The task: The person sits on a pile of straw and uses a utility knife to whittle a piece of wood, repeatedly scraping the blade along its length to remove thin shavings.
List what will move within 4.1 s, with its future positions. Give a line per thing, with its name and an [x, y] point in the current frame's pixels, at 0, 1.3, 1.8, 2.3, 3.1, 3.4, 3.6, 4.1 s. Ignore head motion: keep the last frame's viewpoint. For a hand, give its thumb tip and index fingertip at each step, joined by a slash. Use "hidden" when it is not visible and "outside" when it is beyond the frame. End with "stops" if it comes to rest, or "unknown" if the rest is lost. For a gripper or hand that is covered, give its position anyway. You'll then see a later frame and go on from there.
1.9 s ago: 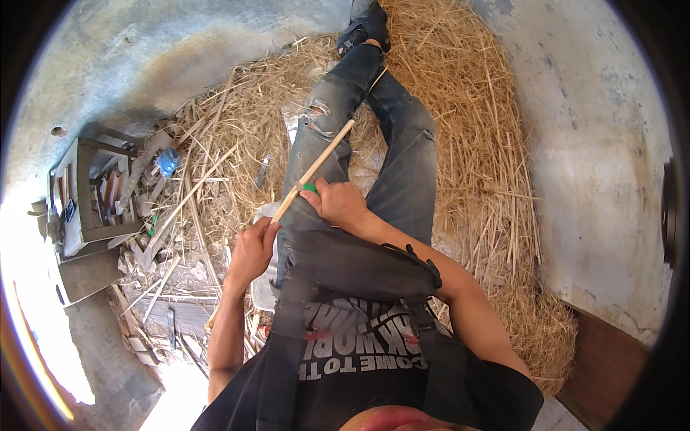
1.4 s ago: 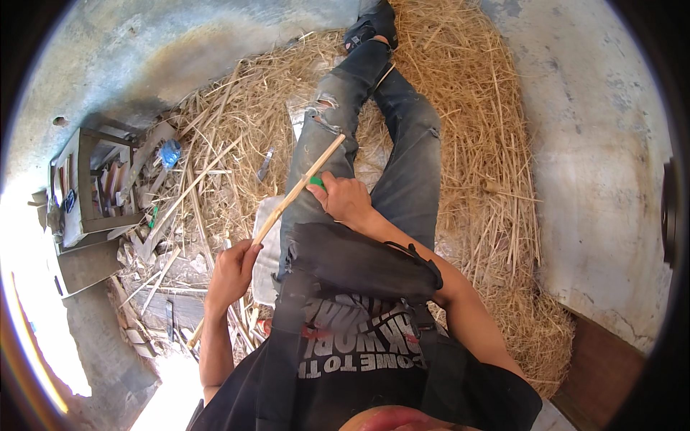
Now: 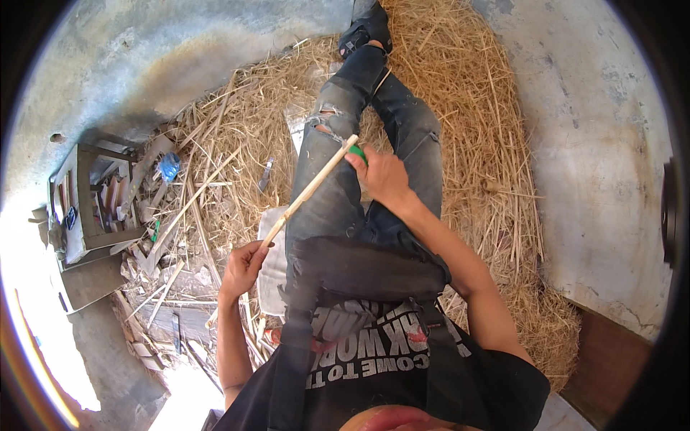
pale bamboo strip with a knot: [277, 226] [295, 226] [289, 224] [281, 235] [276, 224] [268, 231] [278, 224] [274, 227]
green utility knife: [358, 153] [382, 152] [360, 159] [390, 131] [363, 158] [389, 128] [339, 173] [394, 116]
left hand: [266, 249]/[271, 247] [275, 248]/[280, 246] [280, 240]/[284, 238] [271, 254]/[275, 251] [265, 245]/[266, 240] [261, 250]/[259, 243] [268, 245]/[266, 239] [266, 246]/[265, 240]
right hand: [348, 160]/[367, 161] [377, 155]/[389, 150] [355, 176]/[367, 176] [389, 134]/[400, 144] [361, 159]/[374, 163] [378, 135]/[388, 143] [341, 172]/[357, 175] [375, 130]/[389, 140]

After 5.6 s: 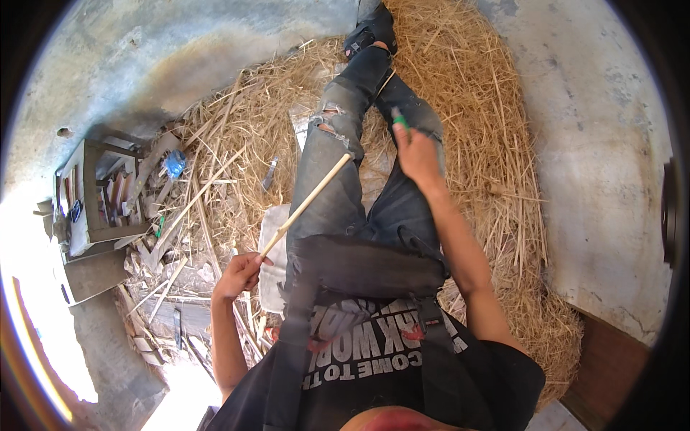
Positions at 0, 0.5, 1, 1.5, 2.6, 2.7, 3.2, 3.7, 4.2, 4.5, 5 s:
pale bamboo strip with a knot: [276, 237] [272, 154] [177, 156] [259, 144] [332, 173] [332, 175] [318, 168] [320, 169] [265, 232] [271, 220] [279, 208]
green utility knife: [400, 122] [404, 133] [383, 148] [426, 146] [421, 141] [420, 141] [350, 171] [330, 181] [354, 154] [350, 164] [407, 128]
left hand: [263, 256]/[272, 264] [256, 180]/[269, 177] [196, 144]/[210, 129] [277, 136]/[295, 125] [282, 205]/[278, 195] [284, 208]/[281, 199] [299, 194]/[290, 201] [308, 184]/[302, 195] [235, 270]/[234, 282] [232, 272]/[232, 287] [246, 253]/[245, 262]
right hand: [396, 127]/[401, 141] [409, 124]/[396, 151] [374, 148]/[363, 165] [411, 136]/[406, 157] [401, 134]/[394, 143] [401, 134]/[393, 142] [342, 172]/[352, 185] [324, 186]/[343, 192] [347, 160]/[360, 172] [342, 169]/[355, 174] [402, 130]/[408, 133]

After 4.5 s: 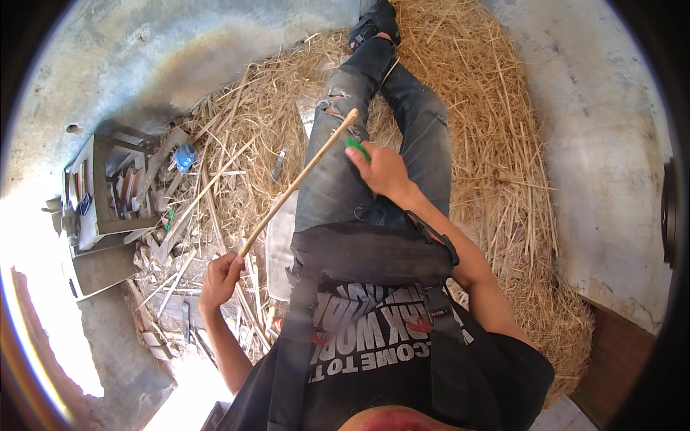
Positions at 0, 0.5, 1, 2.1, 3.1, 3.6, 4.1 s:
pale bamboo strip with a knot: [279, 205] [288, 194] [315, 161] [345, 129] [361, 126] [378, 137] [378, 136]
green utility knife: [357, 148] [412, 111] [398, 90] [397, 110] [392, 132] [404, 129] [407, 128]
left hand: [240, 257]/[240, 272] [255, 239]/[253, 249] [272, 208]/[264, 218] [312, 160]/[308, 162] [337, 166]/[335, 152] [343, 173]/[342, 158] [344, 172]/[342, 159]
right hand: [349, 152]/[363, 159] [407, 113]/[413, 116] [380, 91]/[388, 98] [377, 109]/[371, 115] [373, 133]/[366, 136] [385, 126]/[372, 131] [386, 127]/[373, 131]

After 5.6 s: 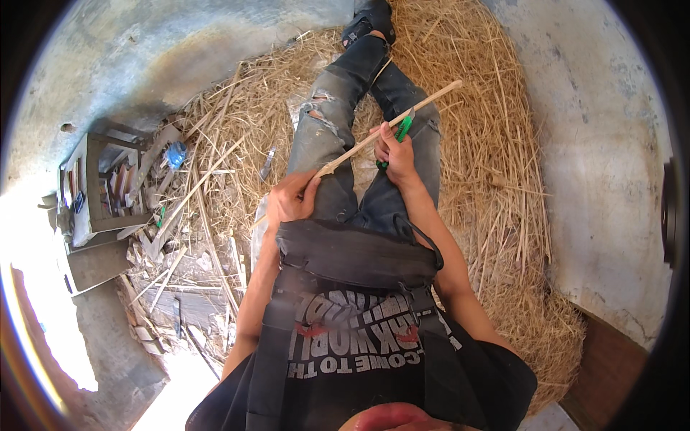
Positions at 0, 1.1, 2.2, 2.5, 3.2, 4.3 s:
pale bamboo strip with a knot: [355, 150] [355, 132] [323, 115] [322, 141] [311, 164] [252, 107]
green utility knife: [403, 129] [398, 112] [368, 114] [343, 147] [325, 165] [352, 154]
left hand: [316, 179]/[314, 172] [323, 171]/[337, 172] [311, 161]/[314, 145] [302, 181]/[299, 168] [295, 196]/[294, 185] [275, 171]/[276, 157]
right hand: [385, 123]/[371, 133] [366, 110]/[357, 114] [357, 119]/[345, 124] [344, 149]/[350, 172] [322, 171]/[338, 184] [339, 159]/[333, 167]

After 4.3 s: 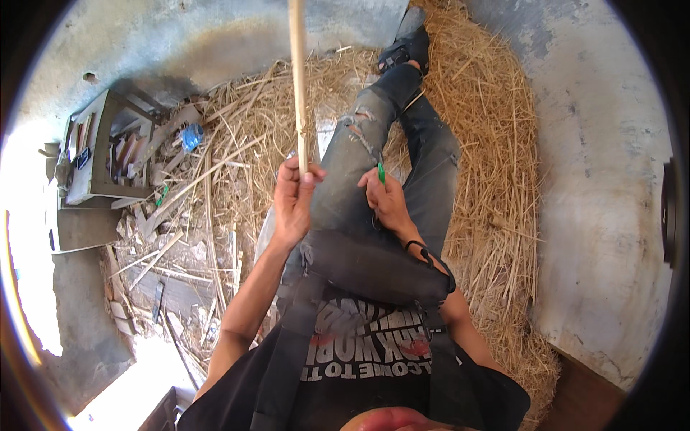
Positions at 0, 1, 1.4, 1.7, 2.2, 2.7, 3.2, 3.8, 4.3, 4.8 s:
pale bamboo strip with a knot: [301, 108] [323, 187] [313, 198] [316, 198] [315, 201] [310, 205] [303, 214] [292, 225] [309, 207] [250, 231]
green utility knife: [382, 173] [400, 160] [377, 170] [358, 191] [351, 187] [349, 188] [341, 194] [362, 199] [349, 190] [408, 168]
left hand: [311, 174]/[313, 162] [296, 197]/[301, 180] [313, 202]/[307, 193] [319, 200]/[314, 193] [319, 204]/[313, 193] [319, 208]/[314, 199] [309, 217]/[304, 210] [285, 238]/[284, 226] [313, 213]/[310, 202] [235, 257]/[232, 244]
right hand: [370, 176]/[360, 183] [390, 155]/[396, 174] [369, 168]/[379, 179] [353, 189]/[360, 207] [353, 188]/[360, 213] [345, 191]/[361, 205] [333, 200]/[356, 205] [356, 202]/[371, 212] [344, 192]/[359, 207] [401, 168]/[405, 176]

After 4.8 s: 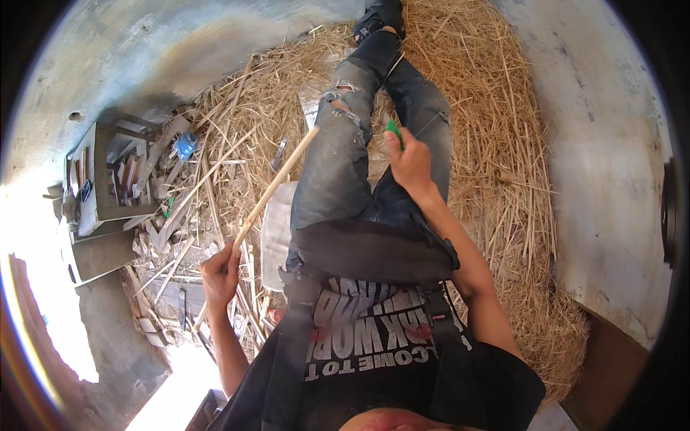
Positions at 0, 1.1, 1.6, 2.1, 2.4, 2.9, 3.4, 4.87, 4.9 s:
pale bamboo strip with a knot: [248, 223] [299, 186] [307, 176] [309, 171] [311, 171] [314, 169] [312, 173] [331, 149] [335, 146]
green utility knife: [395, 133] [360, 146] [370, 126] [356, 136] [348, 142] [344, 156] [343, 152] [351, 155] [355, 153]
long thin bamboo strip: hidden hidden hidden hidden hidden hidden [513, 215] [477, 189] [478, 190]
left hand: [237, 250]/[234, 239] [295, 201]/[292, 192] [306, 191]/[302, 184] [306, 185]/[301, 180] [309, 181]/[304, 175] [309, 182]/[301, 177] [312, 183]/[307, 179] [490, 258]/[480, 224] [487, 253]/[476, 220]
right hand: [386, 133]/[394, 141] [359, 145]/[372, 160] [369, 123]/[375, 147] [353, 147]/[360, 160] [348, 140]/[358, 158] [346, 145]/[356, 169] [343, 151]/[349, 171] [354, 149]/[358, 168] [355, 149]/[359, 168]

